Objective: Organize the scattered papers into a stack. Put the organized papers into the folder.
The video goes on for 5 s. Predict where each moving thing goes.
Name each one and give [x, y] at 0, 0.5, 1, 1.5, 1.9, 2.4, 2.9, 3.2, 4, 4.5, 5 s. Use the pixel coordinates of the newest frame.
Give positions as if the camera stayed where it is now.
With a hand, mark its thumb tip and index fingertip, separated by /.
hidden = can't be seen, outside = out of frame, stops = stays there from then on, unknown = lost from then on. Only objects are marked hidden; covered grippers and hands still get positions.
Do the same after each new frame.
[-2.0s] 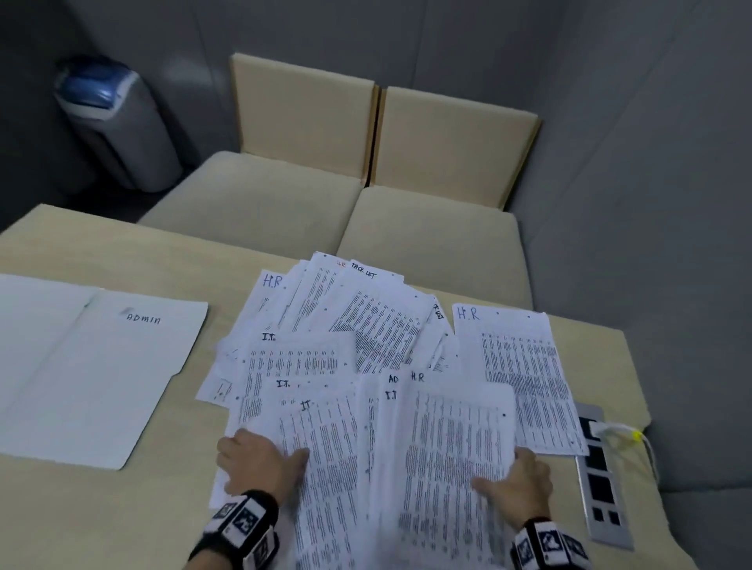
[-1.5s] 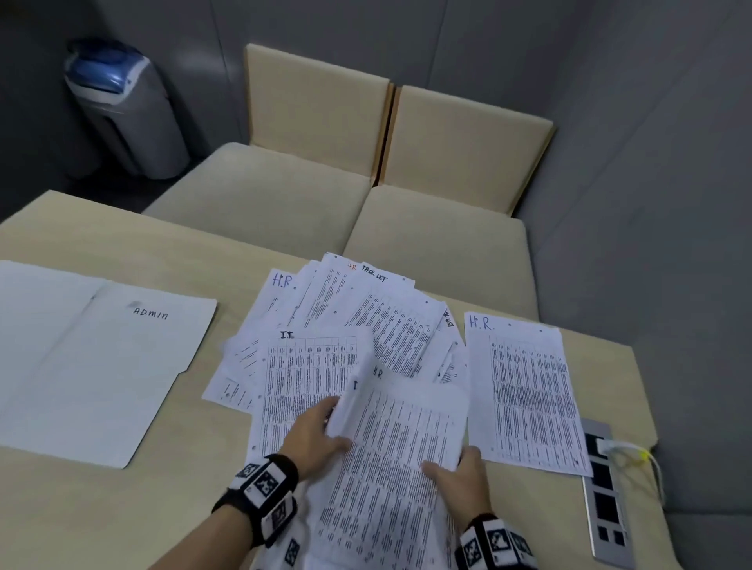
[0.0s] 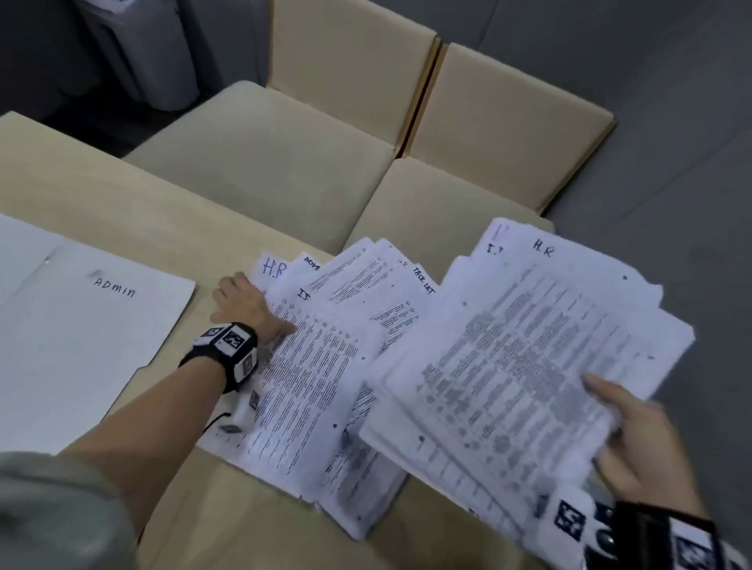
stack of printed papers: [511, 382] [361, 401] [368, 408] [412, 370] [451, 336] [392, 391] [408, 393] [425, 365] [453, 322] [432, 335] [406, 396]
left hand: [298, 329]/[238, 282] [332, 358]/[302, 324] [325, 382]/[328, 343] [346, 365]/[346, 329] [331, 356]/[332, 302] [335, 373]/[307, 313] [361, 378]/[324, 298] [390, 322]/[355, 266] [385, 332]/[355, 258] [357, 350]/[337, 330] [364, 336]/[371, 306]
right hand: [575, 382]/[567, 367] [412, 387]/[423, 379] [444, 389]/[457, 395] [450, 416]/[450, 396] [470, 418]/[480, 428] [413, 437]/[440, 387] [437, 425]/[464, 379] [444, 397]/[465, 374] [473, 365]/[485, 355] [433, 394]/[442, 380] [512, 405]/[501, 399]

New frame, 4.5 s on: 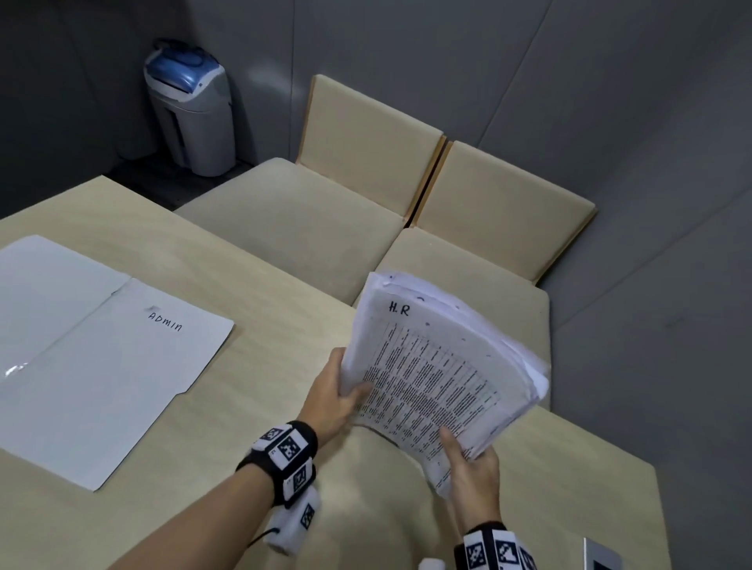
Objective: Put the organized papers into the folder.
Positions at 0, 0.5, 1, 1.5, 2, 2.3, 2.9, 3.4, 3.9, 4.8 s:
stack of printed papers: [441, 376] [424, 414] [423, 434] [394, 406] [411, 388] [405, 384] [429, 387] [385, 384] [213, 357] [229, 459]
white folder labeled Admin: [88, 349] [88, 349] [88, 349] [88, 349] [88, 349] [88, 349] [88, 349] [88, 349] [88, 349] [193, 413]
left hand: [378, 383]/[359, 367] [392, 363]/[398, 341] [352, 407]/[356, 400] [342, 402]/[321, 361] [343, 375]/[342, 367] [358, 356]/[354, 360] [372, 401]/[351, 356] [306, 392]/[294, 390] [48, 332]/[47, 319] [37, 358]/[15, 329]
right hand: [440, 431]/[448, 420] [508, 426]/[499, 417] [481, 437]/[491, 419] [424, 469]/[438, 443] [450, 417]/[479, 397] [448, 400]/[473, 311] [430, 435]/[435, 413] [377, 441]/[383, 427] [219, 399]/[238, 390] [244, 504]/[259, 497]

